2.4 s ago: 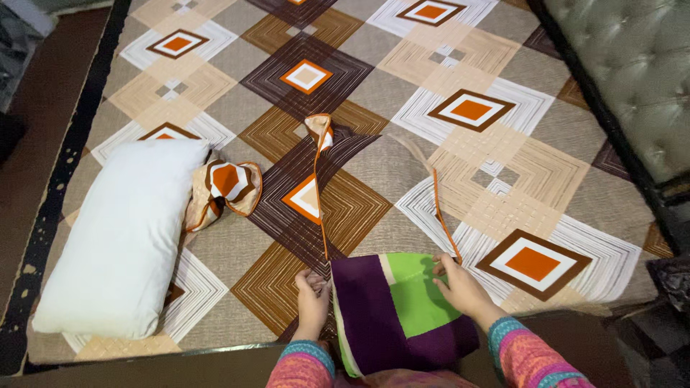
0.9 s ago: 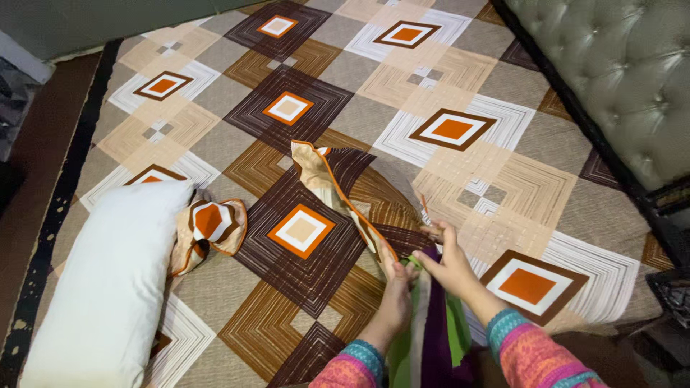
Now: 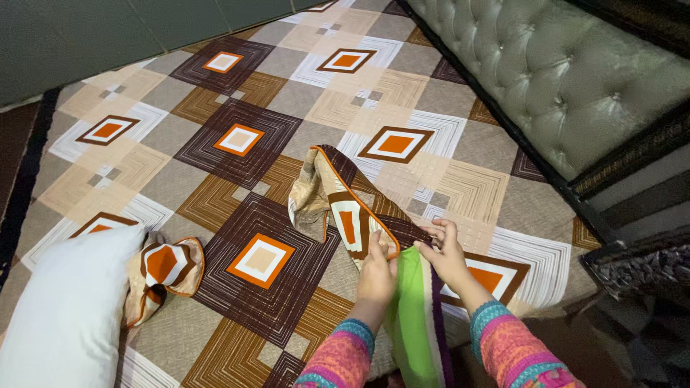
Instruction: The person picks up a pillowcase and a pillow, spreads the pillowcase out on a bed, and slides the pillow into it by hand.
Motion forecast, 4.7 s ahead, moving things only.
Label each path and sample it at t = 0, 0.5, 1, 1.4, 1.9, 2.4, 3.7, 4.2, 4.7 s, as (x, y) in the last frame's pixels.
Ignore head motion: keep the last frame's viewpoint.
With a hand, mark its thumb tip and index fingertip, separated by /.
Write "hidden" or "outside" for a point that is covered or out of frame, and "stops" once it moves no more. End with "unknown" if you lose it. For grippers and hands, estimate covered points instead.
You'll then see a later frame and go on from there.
patterned pillowcase with orange trim: (354, 205) (340, 211) (347, 218) (363, 232) (352, 252) (335, 258) (265, 193) (252, 189) (253, 196)
green and purple pillow: (418, 307) (410, 312) (412, 322) (430, 340) (410, 359) (380, 357) (315, 266) (278, 297) (290, 298)
left hand: (394, 257)/(374, 229) (374, 269)/(367, 256) (377, 279)/(372, 263) (408, 314)/(421, 301) (374, 322)/(373, 290) (344, 347)/(325, 314) (273, 260)/(252, 233) (268, 276)/(245, 248) (270, 271)/(244, 253)
right hand: (418, 245)/(435, 224) (408, 247)/(410, 222) (430, 274)/(433, 263) (439, 279)/(439, 262) (412, 320)/(409, 307) (388, 305)/(389, 288) (292, 194)/(319, 174) (258, 252)/(272, 232) (290, 256)/(286, 235)

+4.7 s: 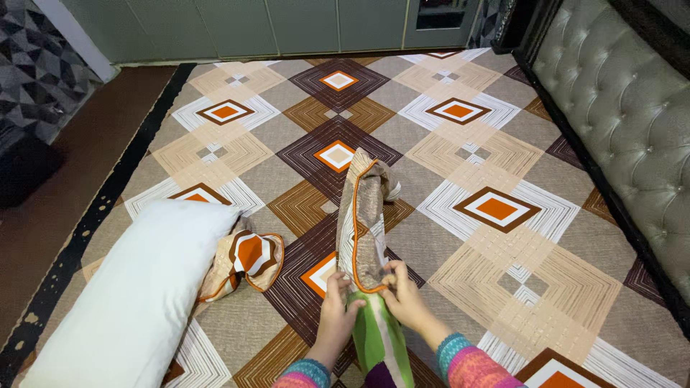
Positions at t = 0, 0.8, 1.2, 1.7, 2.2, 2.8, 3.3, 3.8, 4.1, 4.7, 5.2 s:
patterned pillowcase with orange trim: (364, 221) (379, 242) (381, 251) (386, 264) (422, 261) (447, 260) (448, 257) (444, 255) (443, 256) (434, 232) (441, 233)
green and purple pillow: (377, 336) (390, 373) outside outside (448, 386) (464, 372) (476, 366) (461, 366) (454, 367) (438, 335) (445, 347)
left hand: (362, 301)/(343, 274) (350, 311)/(352, 298) (360, 358)/(366, 346) (369, 354)/(365, 340) (432, 359)/(434, 343) (398, 342)/(387, 320) (381, 361)/(370, 336) (386, 369)/(372, 346) (411, 351)/(381, 330) (407, 304)/(382, 263) (433, 315)/(422, 290)
right hand: (384, 291)/(387, 269) (378, 337)/(391, 278) (389, 330)/(400, 289) (424, 382)/(422, 342) (460, 344)/(479, 308) (496, 346)/(513, 324) (424, 337)/(417, 304) (434, 328)/(416, 310) (442, 314)/(435, 301) (441, 269)/(461, 261) (490, 313)/(507, 306)

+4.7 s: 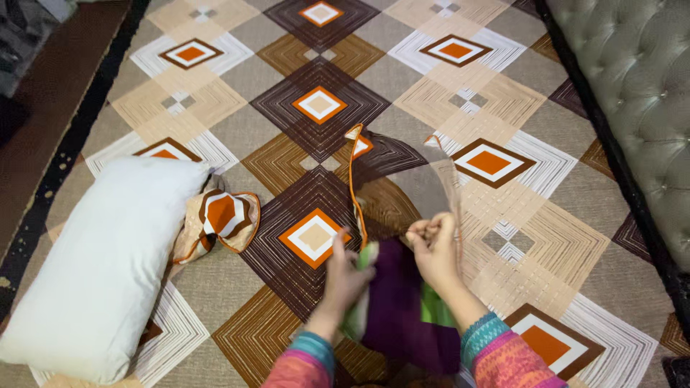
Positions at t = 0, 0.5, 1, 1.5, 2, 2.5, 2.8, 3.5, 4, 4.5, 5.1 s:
patterned pillowcase with orange trim: (404, 194) (412, 194) (414, 201) (414, 220) (413, 230) (412, 229) (400, 233) (375, 233) (374, 219) (379, 215) (362, 204)
green and purple pillow: (401, 302) (409, 311) (407, 320) (411, 339) (423, 341) (414, 354) (387, 351) (360, 351) (358, 336) (391, 317) (367, 340)
left hand: (371, 271)/(346, 227) (398, 282)/(387, 257) (393, 270)/(384, 250) (384, 298)/(391, 282) (408, 322)/(399, 308) (387, 322)/(392, 314) (346, 318)/(341, 309) (367, 325)/(359, 308) (327, 314)/(317, 296) (353, 301)/(344, 279) (364, 313)/(327, 274)
right hand: (410, 234)/(430, 225) (460, 276)/(477, 269) (451, 290)/(462, 278) (411, 301)/(446, 249) (439, 294)/(447, 271) (434, 340)/(436, 310) (406, 336)/(407, 306) (414, 319)/(431, 299) (396, 299)/(434, 288) (406, 252)/(441, 208) (360, 305)/(380, 248)

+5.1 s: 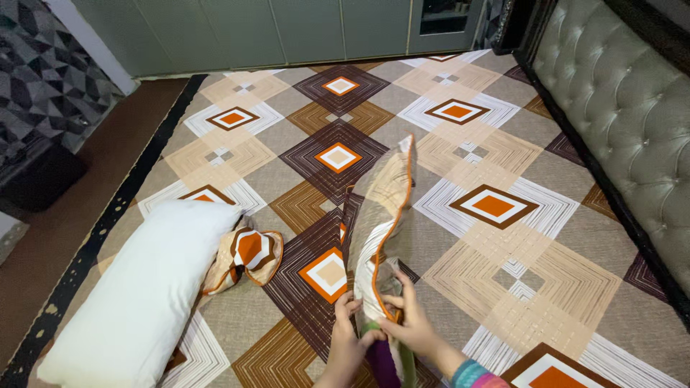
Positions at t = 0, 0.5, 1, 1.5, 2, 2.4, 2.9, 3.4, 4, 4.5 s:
patterned pillowcase with orange trim: (379, 232) (393, 236) (404, 238) (420, 268) (417, 271) (413, 264) (409, 266) (418, 257) (418, 247) (403, 235)
green and purple pillow: (386, 356) (406, 342) (427, 345) (465, 369) (448, 378) (449, 376) (452, 386) (467, 369) (466, 336) (434, 303)
left hand: (383, 332)/(349, 294) (399, 308)/(379, 277) (403, 309)/(408, 289) (434, 353)/(440, 331) (385, 364)/(376, 332) (382, 373)/(366, 345) (388, 368)/(367, 346) (390, 359)/(373, 341) (402, 317)/(399, 298) (390, 286)/(376, 266)
right hand: (379, 321)/(396, 270) (419, 308)/(431, 290) (431, 339)/(458, 301) (513, 340)/(539, 326) (474, 363)/(481, 336) (448, 363)/(435, 335) (457, 387)/(438, 366) outside/(400, 354) (426, 335)/(433, 295) (416, 284)/(437, 262)

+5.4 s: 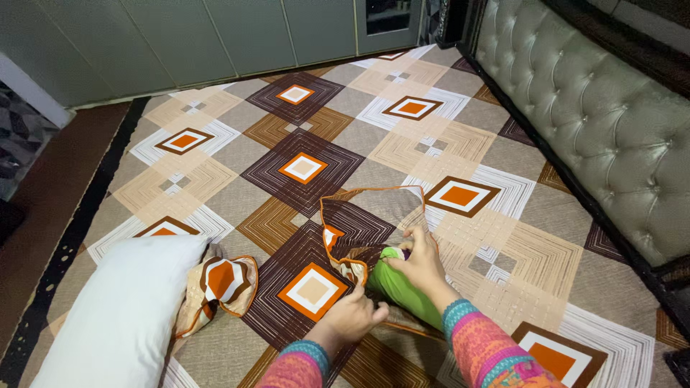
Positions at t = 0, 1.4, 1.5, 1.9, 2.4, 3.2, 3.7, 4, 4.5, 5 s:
patterned pillowcase with orange trim: (372, 232) (375, 221) (373, 220) (374, 219) (373, 220) (373, 218) (375, 220) (376, 216) (404, 225) (408, 221)
green and purple pillow: (404, 289) (414, 276) (415, 275) (415, 275) (414, 275) (422, 275) (423, 290) (421, 280) (449, 208) (451, 174)
left hand: (371, 318)/(380, 305) (390, 302)/(402, 300) (396, 305)/(403, 303) (393, 307)/(403, 308) (386, 297)/(404, 290) (393, 283)/(413, 269) (394, 284)/(411, 277) (398, 284)/(411, 278) (394, 201)/(394, 192) (381, 183)/(367, 172)
right hand: (388, 260)/(407, 236) (401, 239)/(426, 217) (401, 238)/(425, 217) (400, 240)/(425, 218) (401, 241)/(425, 220) (406, 244)/(431, 224) (416, 273)/(424, 244) (412, 259)/(428, 240) (441, 223)/(457, 211) (439, 220)/(449, 186)

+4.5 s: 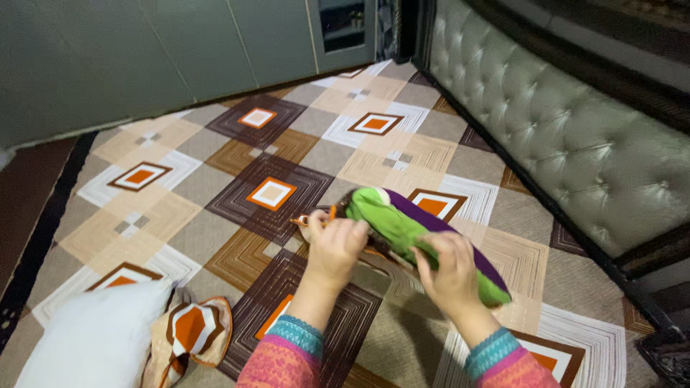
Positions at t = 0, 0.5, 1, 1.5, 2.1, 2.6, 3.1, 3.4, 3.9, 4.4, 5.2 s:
patterned pillowcase with orange trim: (377, 257) (381, 253) (362, 264) (341, 321) (348, 317) (345, 315) (344, 321) (340, 319) (344, 316) (355, 336) (386, 379)
green and purple pillow: (420, 235) (418, 202) (384, 210) (347, 225) (339, 220) (340, 227) (332, 228) (329, 227) (330, 228) (350, 256) (377, 315)
left hand: (365, 232)/(364, 223) (350, 216)/(335, 207) (309, 241)/(287, 232) (263, 264)/(235, 265) (278, 281)/(269, 270) (272, 300)/(238, 268) (265, 296)/(236, 313) (266, 295)/(209, 290) (242, 296)/(211, 285) (271, 315)/(255, 279) (320, 381)/(292, 330)
right hand: (414, 250)/(428, 238) (412, 247)/(418, 212) (392, 233)/(398, 225) (413, 257)/(402, 221) (437, 218)/(458, 212) (440, 222)/(460, 195) (432, 216)/(456, 209) (437, 214)/(459, 179) (429, 219)/(431, 186) (438, 246)/(415, 205) (454, 317)/(433, 267)

